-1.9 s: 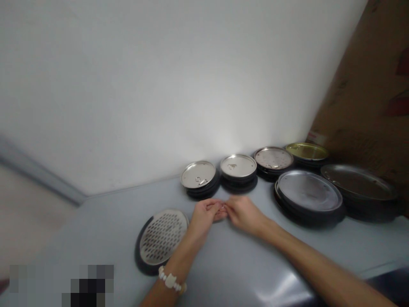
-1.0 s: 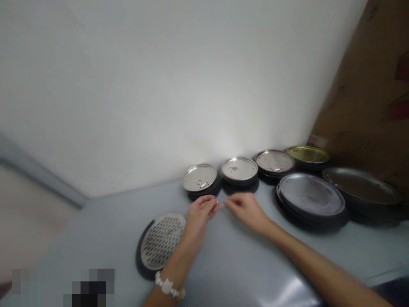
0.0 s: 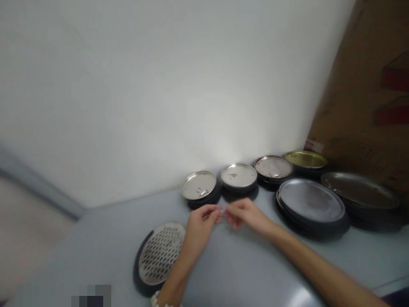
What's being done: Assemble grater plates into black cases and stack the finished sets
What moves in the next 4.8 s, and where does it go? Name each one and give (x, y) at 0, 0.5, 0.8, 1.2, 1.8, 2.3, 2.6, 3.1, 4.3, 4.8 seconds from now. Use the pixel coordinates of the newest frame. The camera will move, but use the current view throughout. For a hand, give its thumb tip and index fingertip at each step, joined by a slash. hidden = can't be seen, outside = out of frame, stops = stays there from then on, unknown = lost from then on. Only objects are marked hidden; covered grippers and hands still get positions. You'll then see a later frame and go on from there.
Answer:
left hand: (221, 211)/(222, 209) (227, 214)/(229, 217) (225, 214)/(230, 218) (222, 214)/(228, 217) (219, 217)/(227, 219) (221, 215)/(227, 217) (220, 217)/(226, 215) (215, 214)/(218, 213) (225, 219)/(229, 217) (224, 217)/(227, 217)
right hand: (223, 207)/(227, 221) (225, 206)/(230, 216) (224, 212)/(222, 212) (224, 212)/(219, 215) (224, 213)/(222, 219) (228, 202)/(228, 201) (225, 208)/(225, 210) (225, 218)/(221, 221) (229, 211)/(228, 216) (224, 211)/(227, 217)

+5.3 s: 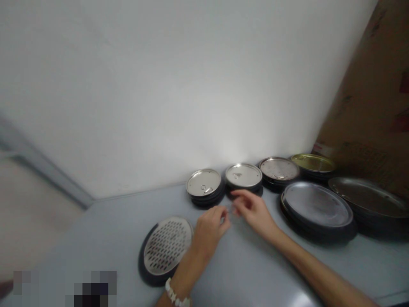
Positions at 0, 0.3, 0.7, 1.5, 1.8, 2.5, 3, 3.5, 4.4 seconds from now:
left hand: (223, 217)/(228, 217) (223, 216)/(228, 216) (222, 216)/(226, 218) (229, 210)/(229, 214) (229, 212)/(228, 217) (226, 210)/(228, 214) (226, 211)/(229, 214) (229, 211)/(230, 216) (230, 210)/(229, 214)
right hand: (234, 203)/(231, 197) (234, 207)/(229, 211) (234, 211)/(229, 215) (228, 209)/(229, 212) (229, 210)/(232, 213) (229, 205)/(232, 211) (229, 205)/(231, 212) (231, 202)/(233, 207) (228, 204)/(232, 215)

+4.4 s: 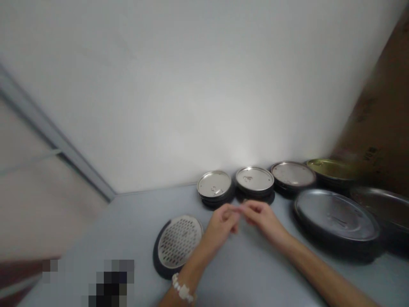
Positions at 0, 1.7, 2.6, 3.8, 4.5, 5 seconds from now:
black case with slotted grater plate: (178, 244) hidden (207, 260) (228, 283) stops
small clear plastic piece: (239, 209) (232, 248) (235, 259) (224, 238) (227, 236) (227, 236)
right hand: (238, 207)/(241, 217) (234, 249)/(242, 282) (238, 258)/(240, 277) (228, 236)/(223, 244) (233, 238)/(229, 246) (235, 241)/(229, 249)

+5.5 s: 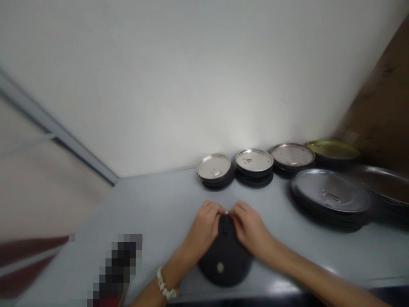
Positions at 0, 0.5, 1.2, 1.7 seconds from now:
left hand: (218, 213)/(225, 217) (220, 213)/(226, 219) (221, 215)/(228, 220) (227, 224)/(229, 220)

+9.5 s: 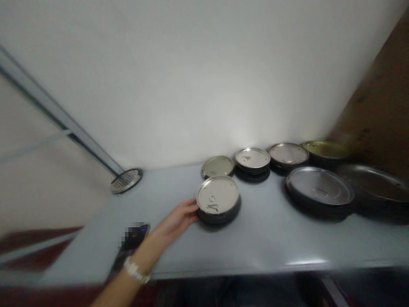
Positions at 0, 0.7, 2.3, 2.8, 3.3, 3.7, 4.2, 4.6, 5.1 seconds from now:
round silver metal lid: (218, 194) (227, 206) hidden hidden (234, 227) (235, 226) stops
thin perforated grater disc: hidden (216, 226) (204, 202) (195, 200) (194, 200) (196, 197) (207, 202) (231, 226) (235, 226)
black case with perforated grater plate: (219, 213) (219, 227) (202, 205) (192, 203) (191, 199) stops
left hand: (202, 208)/(208, 202) (209, 203)/(212, 196) (195, 228)/(200, 208) (188, 218)/(190, 204) (189, 206)/(189, 205) (190, 200)/(190, 199) (201, 200)/(202, 199) (222, 231)/(222, 221) (225, 239)/(230, 224)

